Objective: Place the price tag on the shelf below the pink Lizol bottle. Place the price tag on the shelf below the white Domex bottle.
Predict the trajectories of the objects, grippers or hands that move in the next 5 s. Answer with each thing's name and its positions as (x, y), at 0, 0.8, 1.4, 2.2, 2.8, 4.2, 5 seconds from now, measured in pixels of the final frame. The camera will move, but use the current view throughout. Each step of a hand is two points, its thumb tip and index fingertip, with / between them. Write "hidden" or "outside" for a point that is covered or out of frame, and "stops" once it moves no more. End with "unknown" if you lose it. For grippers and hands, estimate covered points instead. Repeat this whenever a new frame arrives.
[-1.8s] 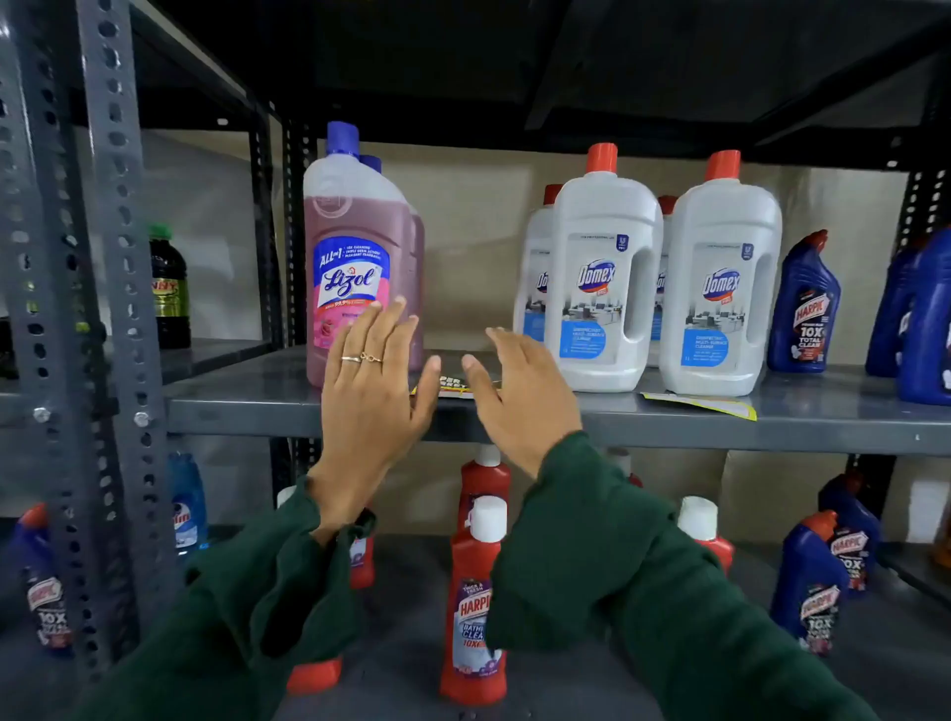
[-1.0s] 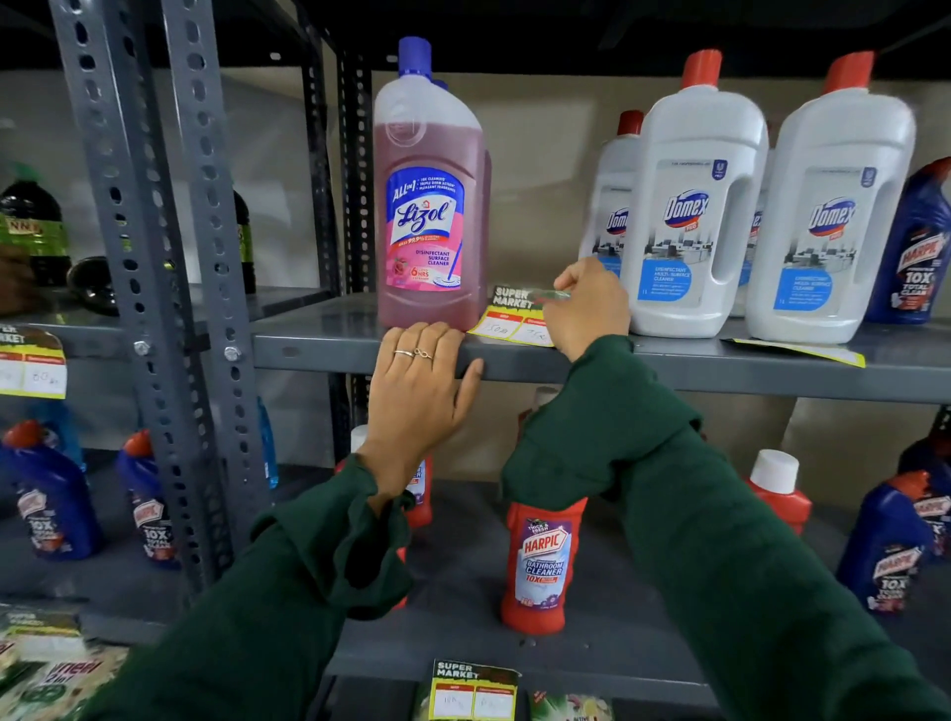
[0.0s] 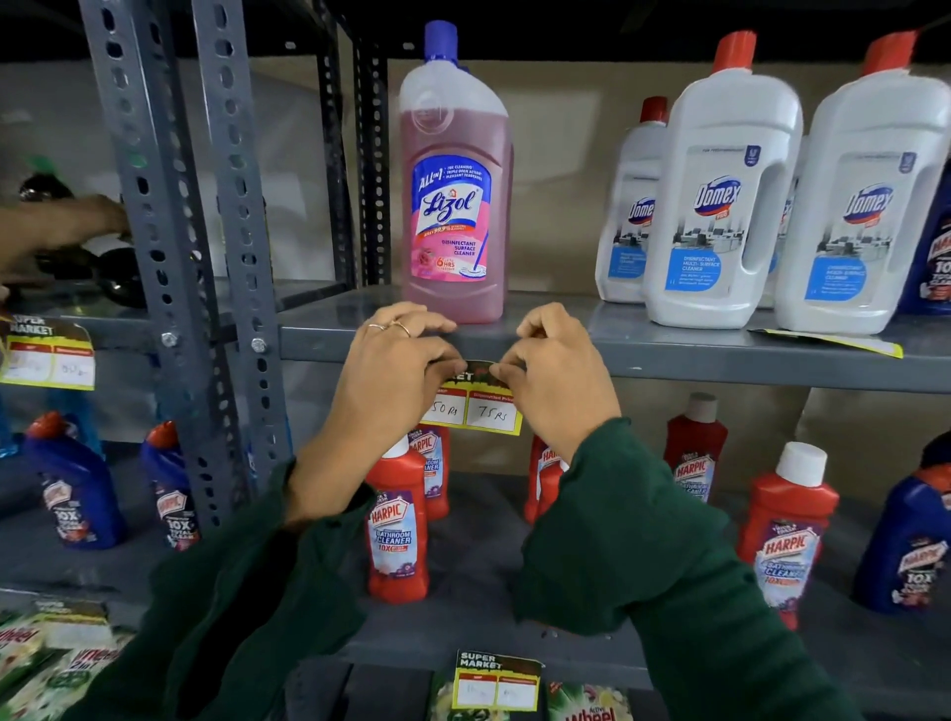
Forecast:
yellow price tag marked 150/75: (474, 400) (473, 381) (473, 382) (469, 376) (470, 377) (488, 377) (488, 377)
yellow price tag marked 200/160: (831, 342) (831, 342) (831, 342) (831, 342) (831, 342) (824, 332) (834, 407)
left hand: (456, 360)/(453, 359) (458, 340)/(453, 335) (466, 331)/(469, 329) (435, 341)/(454, 323) (440, 346)/(457, 324) (812, 348)/(727, 352) (824, 377)/(817, 375)
right hand: (501, 357)/(514, 366) (501, 336)/(513, 346) (478, 335)/(502, 319) (511, 328)/(492, 320) (530, 337)/(499, 317) (900, 330)/(898, 306) (855, 371)/(851, 372)

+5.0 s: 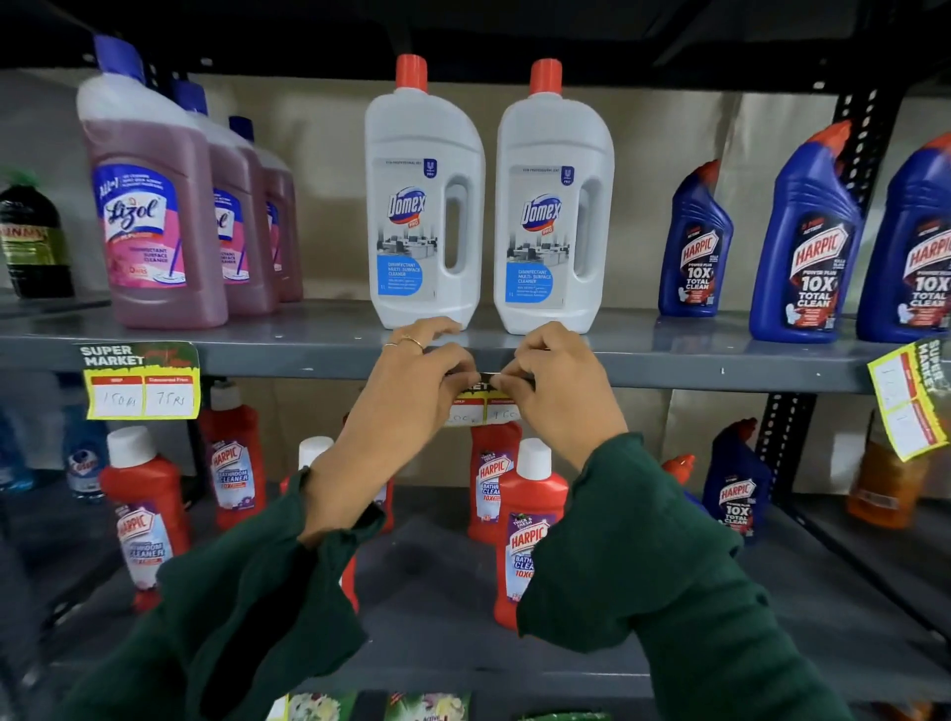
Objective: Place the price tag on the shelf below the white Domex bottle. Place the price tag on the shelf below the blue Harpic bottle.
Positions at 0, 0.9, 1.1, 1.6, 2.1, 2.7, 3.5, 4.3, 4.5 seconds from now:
yellow price tag marked 120/100: (911, 397) (911, 397) (911, 397) (911, 397) (911, 397) (911, 397) (907, 393) (914, 419) (906, 425)
left hand: (469, 373)/(467, 371) (471, 344)/(462, 347) (468, 345)/(461, 345) (478, 337)/(478, 344) (459, 345)/(470, 332) (475, 322)/(502, 296) (802, 373)/(792, 360) (889, 383)/(870, 382) (884, 382)/(868, 384)
right hand: (499, 366)/(509, 368) (511, 340)/(524, 347) (510, 341)/(529, 354) (490, 345)/(520, 369) (513, 346)/(518, 350) (623, 321)/(595, 315) (933, 387)/(948, 378) (930, 384)/(913, 380) (919, 389)/(908, 388)

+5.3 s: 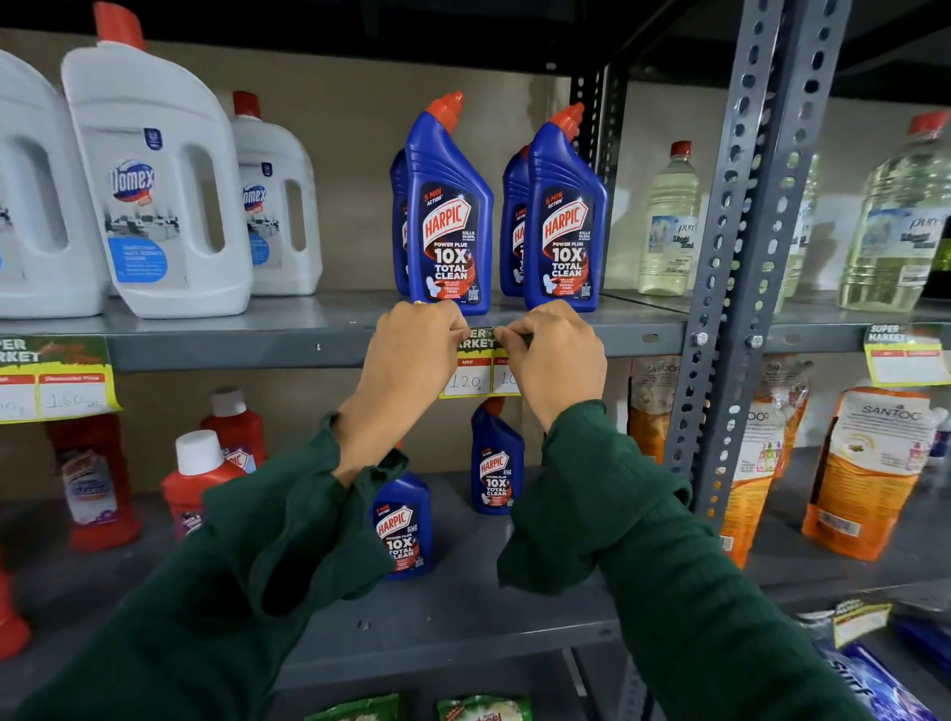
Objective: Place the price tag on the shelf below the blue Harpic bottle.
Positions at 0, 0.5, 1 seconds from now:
left hand: (465, 327)/(457, 330) (481, 322)/(478, 325) (450, 323)/(459, 309)
right hand: (504, 324)/(517, 335) (486, 328)/(510, 316) (528, 323)/(514, 317)

